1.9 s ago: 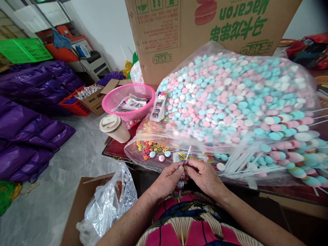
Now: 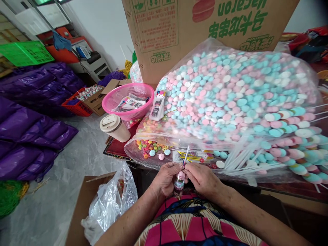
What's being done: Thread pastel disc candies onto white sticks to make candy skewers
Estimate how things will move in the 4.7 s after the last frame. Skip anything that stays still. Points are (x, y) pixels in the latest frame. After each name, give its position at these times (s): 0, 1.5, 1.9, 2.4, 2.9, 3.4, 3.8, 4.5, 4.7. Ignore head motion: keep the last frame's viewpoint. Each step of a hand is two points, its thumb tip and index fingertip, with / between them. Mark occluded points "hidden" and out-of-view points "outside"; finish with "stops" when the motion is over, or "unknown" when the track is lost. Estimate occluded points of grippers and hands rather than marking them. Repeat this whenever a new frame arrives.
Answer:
wrapped candy skewer: (180, 180) (193, 145) (190, 150) (198, 133) (296, 157) hidden hidden hidden hidden
right hand: (187, 171)/(186, 177) (206, 145)/(211, 155) (200, 147)/(207, 156) (197, 152)/(205, 163) (280, 155)/(273, 151) unknown

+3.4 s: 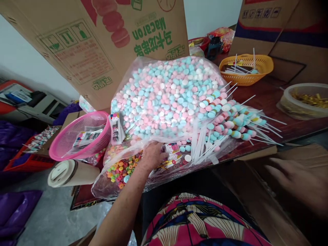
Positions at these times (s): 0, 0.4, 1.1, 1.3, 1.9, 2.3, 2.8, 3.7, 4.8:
pastel candy skewer: hidden hidden hidden hidden hidden hidden (211, 98) (191, 135) (193, 146)
printed clear candy wrapper: hidden hidden (188, 148) (191, 142) (178, 140) (182, 144) (170, 135) (166, 149) (175, 155)
left hand: (166, 152)/(165, 146) (166, 152)/(167, 157) (188, 152)/(187, 156) (187, 147)/(182, 139) (175, 144)/(173, 150) (184, 148)/(179, 150) (164, 142)/(169, 142) (159, 151)/(167, 152) (182, 163)/(180, 153)

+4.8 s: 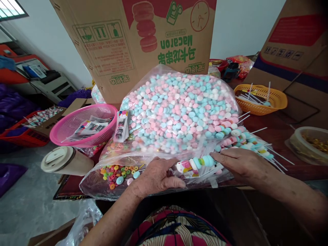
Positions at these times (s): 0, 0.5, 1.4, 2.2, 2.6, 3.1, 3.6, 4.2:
pastel candy skewer: (198, 164) (190, 178) (190, 176) (184, 177) (184, 175) (185, 172) (183, 172) (181, 182)
printed clear candy wrapper: (178, 168) (183, 179) (178, 177) (178, 178) (178, 174) (181, 174) (178, 173) (180, 182)
left hand: (185, 179)/(183, 167) (197, 202)/(195, 179) (179, 197)/(177, 182) (187, 193)/(180, 178) (187, 183)/(170, 172) (192, 196)/(184, 179) (178, 184)/(175, 176) (194, 202)/(189, 190)
right hand: (223, 164)/(209, 157) (209, 173)/(198, 174) (216, 173)/(204, 172) (209, 173)/(200, 176) (210, 178)/(201, 179) (203, 167)/(198, 170) (202, 167)/(199, 170) (194, 181)/(191, 184)

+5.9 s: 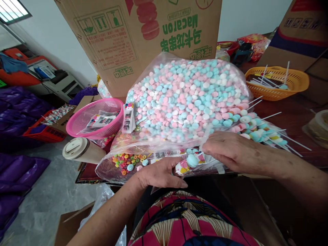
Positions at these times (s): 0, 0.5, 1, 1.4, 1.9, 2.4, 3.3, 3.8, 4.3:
pastel candy skewer: (187, 164) (182, 163) (178, 161) (176, 161) (162, 164) (159, 178) (135, 178) (135, 191) (135, 192)
printed clear candy wrapper: (183, 166) (180, 164) (178, 162) (176, 161) (162, 164) (159, 178) (135, 178) (135, 191) (135, 192)
left hand: (188, 186)/(189, 177) (202, 184)/(197, 174) (182, 161)/(185, 166) (175, 161)/(180, 157) (166, 166)/(172, 174) (169, 166)/(174, 170) (140, 178)/(142, 177) (138, 180)/(140, 181) (137, 175)/(138, 178)
right hand: (210, 152)/(213, 161) (198, 171)/(192, 173) (188, 165)/(168, 150) (174, 163)/(175, 165) (166, 163)/(169, 170) (174, 152)/(172, 153) (150, 146)/(155, 152) (153, 154)/(155, 154) (156, 151)/(158, 154)

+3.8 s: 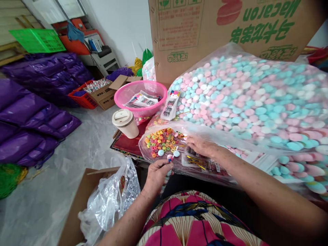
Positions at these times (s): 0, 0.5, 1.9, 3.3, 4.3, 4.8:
pastel candy skewer: (167, 173) (168, 174) (180, 171) (190, 184) (223, 145) (209, 142)
printed clear candy wrapper: (167, 173) (168, 174) (180, 171) (190, 184) (223, 145) (209, 142)
gold twist tie: hidden (186, 142) (201, 144) (197, 168) (219, 161) hidden
left hand: (173, 164)/(172, 165) (175, 160)/(172, 162) (187, 157)/(185, 160) (197, 171)/(198, 163) (191, 131)/(221, 151) (219, 160)/(221, 170)
right hand: (185, 145)/(187, 146) (191, 144)/(192, 147) (205, 159)/(200, 160) (196, 171)/(202, 179) (223, 165)/(223, 171) (223, 169)/(220, 173)

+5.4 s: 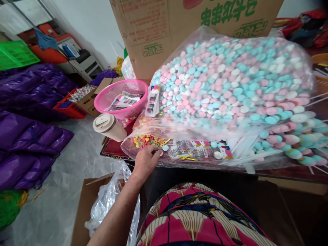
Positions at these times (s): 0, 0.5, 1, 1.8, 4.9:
printed clear candy wrapper: hidden (197, 142) (226, 141) (242, 145) (211, 136)
left hand: (162, 151)/(163, 152) (190, 140)/(190, 138) (220, 147)/(216, 148) (239, 153)/(235, 156) (198, 141)/(201, 145)

